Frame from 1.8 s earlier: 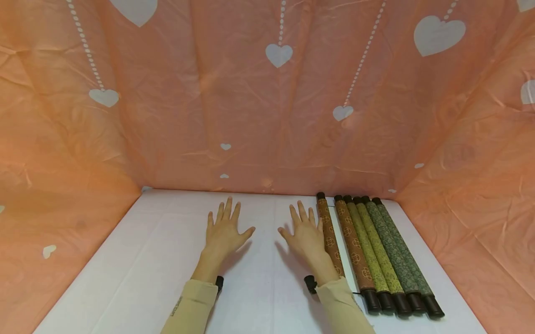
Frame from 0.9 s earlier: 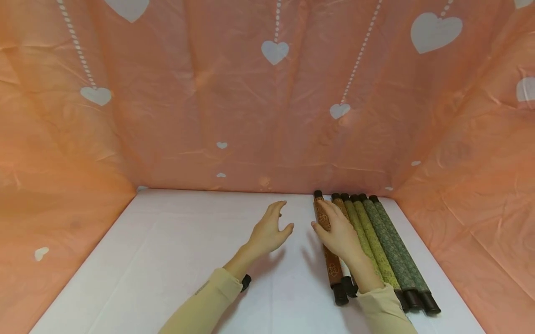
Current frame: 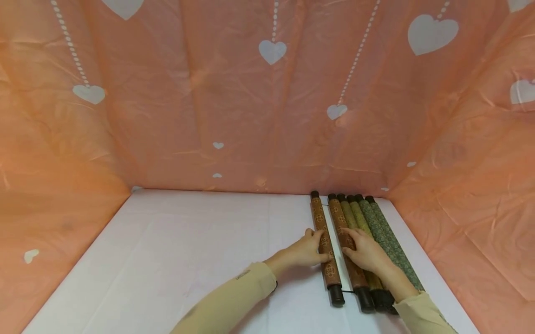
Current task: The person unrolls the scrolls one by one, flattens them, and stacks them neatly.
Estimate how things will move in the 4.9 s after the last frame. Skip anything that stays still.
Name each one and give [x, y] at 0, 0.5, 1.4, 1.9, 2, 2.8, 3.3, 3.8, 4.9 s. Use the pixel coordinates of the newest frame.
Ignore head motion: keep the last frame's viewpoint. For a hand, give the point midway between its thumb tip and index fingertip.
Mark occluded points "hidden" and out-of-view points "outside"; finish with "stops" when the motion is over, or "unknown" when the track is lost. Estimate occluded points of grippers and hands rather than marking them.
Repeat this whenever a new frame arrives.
brown patterned scroll: [336, 244] [333, 245] [315, 247] [279, 256] [273, 260] [255, 275] [255, 275] [256, 276] [260, 275]
left hand: [325, 243] [328, 247] [310, 250] [274, 261] [267, 263] [248, 284] [251, 277] [252, 276] [243, 274]
right hand: [339, 239] [332, 244] [317, 244] [280, 253] [273, 256] [252, 272] [251, 274] [258, 274] [270, 273]

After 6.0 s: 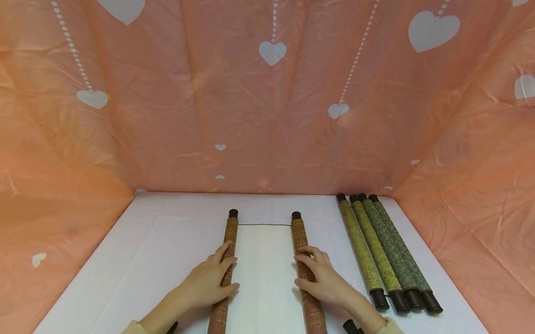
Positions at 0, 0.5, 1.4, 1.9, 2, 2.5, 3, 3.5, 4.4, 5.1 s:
brown patterned scroll: [265, 277] [265, 277] [267, 276] [265, 276] [265, 276] [263, 276] [266, 276] [265, 276] [255, 275] [252, 261]
left hand: [234, 274] [223, 274] [212, 273] [199, 270] [199, 269] [191, 272] [184, 275] [178, 276] [163, 274] [161, 253]
right hand: [290, 268] [302, 265] [321, 265] [330, 262] [330, 262] [328, 268] [338, 265] [336, 269] [335, 270] [337, 250]

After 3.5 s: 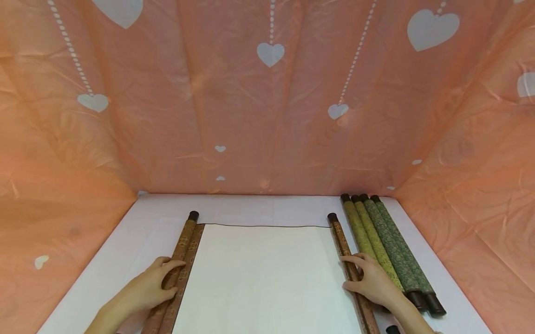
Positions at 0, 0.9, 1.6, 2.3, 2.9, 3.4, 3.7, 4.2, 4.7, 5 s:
brown patterned scroll: [265, 277] [256, 277] [252, 263] [247, 245] stops
left hand: [178, 278] [164, 276] [162, 255] [166, 239] [170, 242] [172, 241] [173, 240] [197, 215] [253, 197] [297, 209]
right hand: [338, 271] [336, 272] [338, 251] [324, 233] [320, 235] [319, 238] [320, 239] [327, 230] [360, 221] [373, 237]

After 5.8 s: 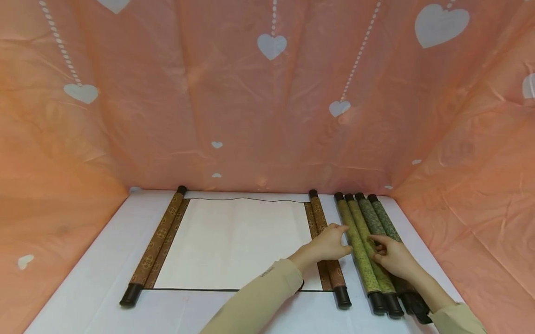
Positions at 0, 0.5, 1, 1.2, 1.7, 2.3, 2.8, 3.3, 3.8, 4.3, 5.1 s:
yellow-green patterned scroll: [364, 248] [362, 248] [361, 248] [361, 248] [364, 244] [343, 234] [296, 233] [267, 235] stops
left hand: [349, 238] [355, 245] [357, 247] [357, 246] [361, 243] [337, 231] [289, 227] [260, 223] [254, 222] [255, 221] [248, 219]
right hand: [368, 246] [362, 248] [363, 247] [363, 247] [367, 245] [348, 235] [300, 237] [271, 236] [273, 236] [277, 234] [288, 229]

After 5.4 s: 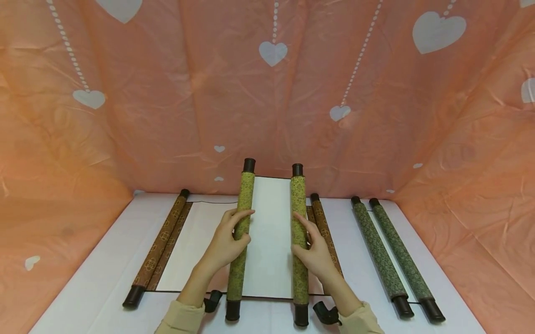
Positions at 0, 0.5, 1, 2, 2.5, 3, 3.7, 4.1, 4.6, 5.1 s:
yellow-green patterned scroll: [272, 236] [271, 235] [270, 235] [272, 236] [273, 235] [277, 239] [272, 241] [272, 245] [272, 250] [270, 252]
left hand: [249, 222] [246, 219] [237, 218] [229, 218] [231, 219] [224, 218] [219, 221] [208, 221] [203, 222] [198, 225]
right hand: [290, 229] [294, 226] [302, 223] [316, 220] [312, 219] [329, 222] [325, 222] [332, 224] stops

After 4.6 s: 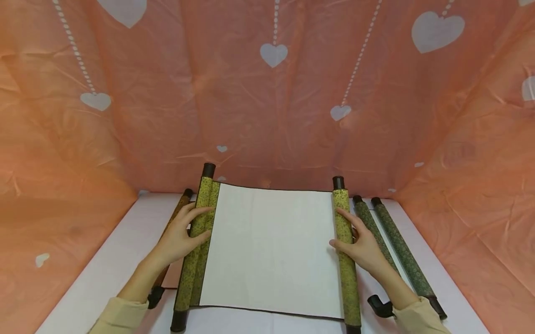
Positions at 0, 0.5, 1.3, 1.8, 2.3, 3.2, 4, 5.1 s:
yellow-green patterned scroll: [274, 249] [272, 250] [273, 252] [274, 252] [275, 249] [269, 244] [263, 244] [260, 242]
left hand: [207, 221] [201, 224] [195, 221] [194, 221] [196, 223] [192, 222] [189, 221] [186, 221]
right hand: [331, 224] [334, 224] [335, 224] [343, 223] [339, 218] [336, 209] [335, 209] [329, 216]

